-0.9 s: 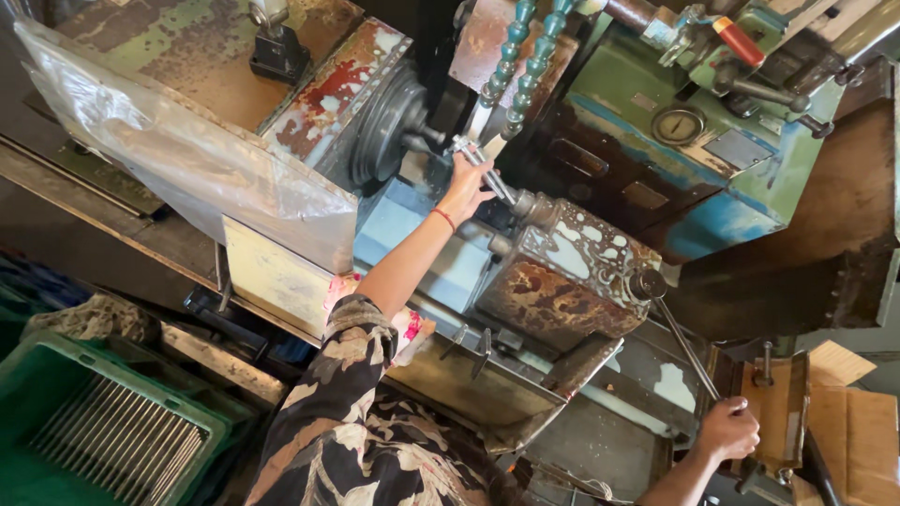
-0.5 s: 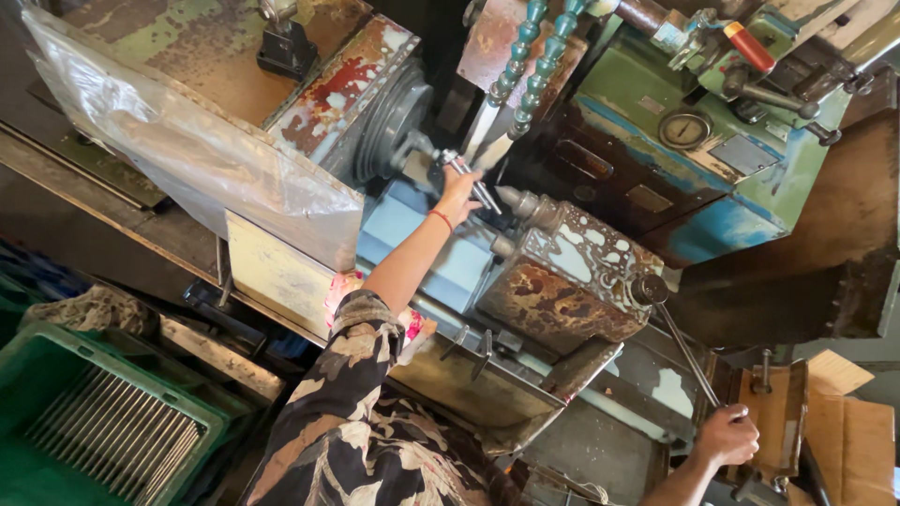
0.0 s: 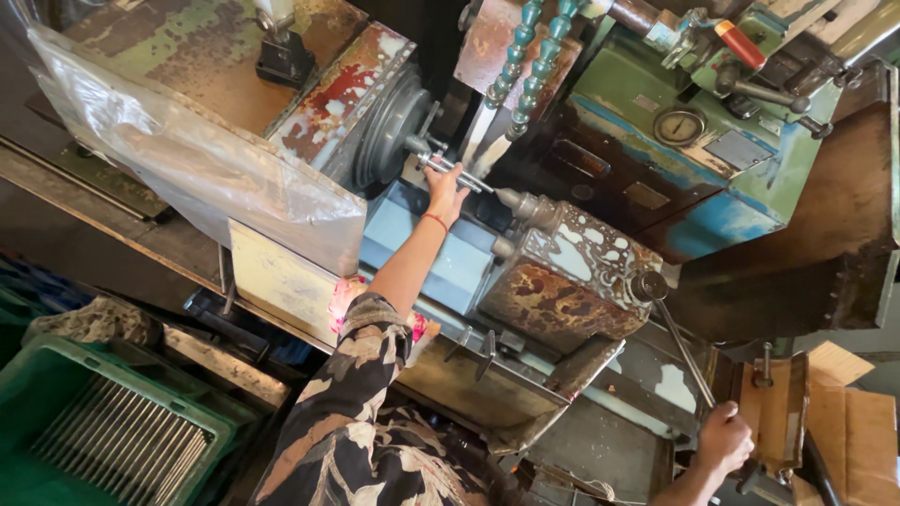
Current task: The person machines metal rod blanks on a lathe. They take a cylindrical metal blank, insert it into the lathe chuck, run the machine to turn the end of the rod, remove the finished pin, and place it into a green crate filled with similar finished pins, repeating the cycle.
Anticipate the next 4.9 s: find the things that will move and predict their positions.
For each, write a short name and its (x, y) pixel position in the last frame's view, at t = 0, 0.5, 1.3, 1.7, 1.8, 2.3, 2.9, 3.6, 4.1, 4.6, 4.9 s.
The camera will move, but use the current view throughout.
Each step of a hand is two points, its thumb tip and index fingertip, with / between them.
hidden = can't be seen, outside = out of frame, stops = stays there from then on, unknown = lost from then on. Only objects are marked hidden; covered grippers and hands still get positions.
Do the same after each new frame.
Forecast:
slim steel rod: (456, 179) (454, 180) (445, 177) (350, 279) (295, 313) (79, 494) outside outside outside hidden hidden
ring-shaped metal lathe dog: (427, 162) (425, 163) (432, 160) (352, 272) (296, 308) (81, 493) outside outside outside outside outside
ring-shaped metal lathe dog: (436, 155) (435, 158) (411, 177) (396, 189) (396, 189) hidden hidden hidden hidden hidden hidden
left hand: (464, 155)/(440, 144) (460, 155)/(437, 145) (454, 139)/(444, 143) (377, 283)/(367, 299) (325, 318)/(326, 322) (115, 473)/(100, 498) outside outside outside outside outside
right hand: (736, 394)/(721, 412) (723, 415)/(715, 432) (636, 492)/(621, 494) (537, 503)/outside outside (193, 483)/(189, 491) outside outside outside outside outside

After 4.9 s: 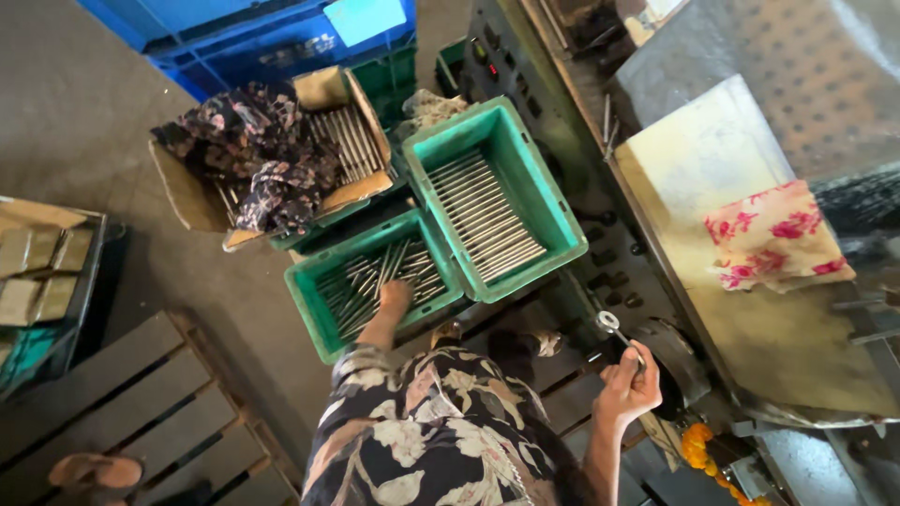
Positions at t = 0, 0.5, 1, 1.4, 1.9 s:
ring-shaped metal lathe dog: (610, 325) (598, 321) (583, 292) (617, 314) (590, 352)
slim steel rod: hidden (412, 292) (568, 296) (606, 316) (589, 363)
left hand: (411, 282)/(411, 286) (413, 278)/(408, 277) (567, 310)/(578, 273) (605, 331)/(622, 304) (589, 378)/(605, 358)
right hand: (631, 350)/(632, 343) (618, 347)/(621, 338) (615, 320)/(610, 308) (642, 350)/(640, 337) (620, 348)/(599, 353)

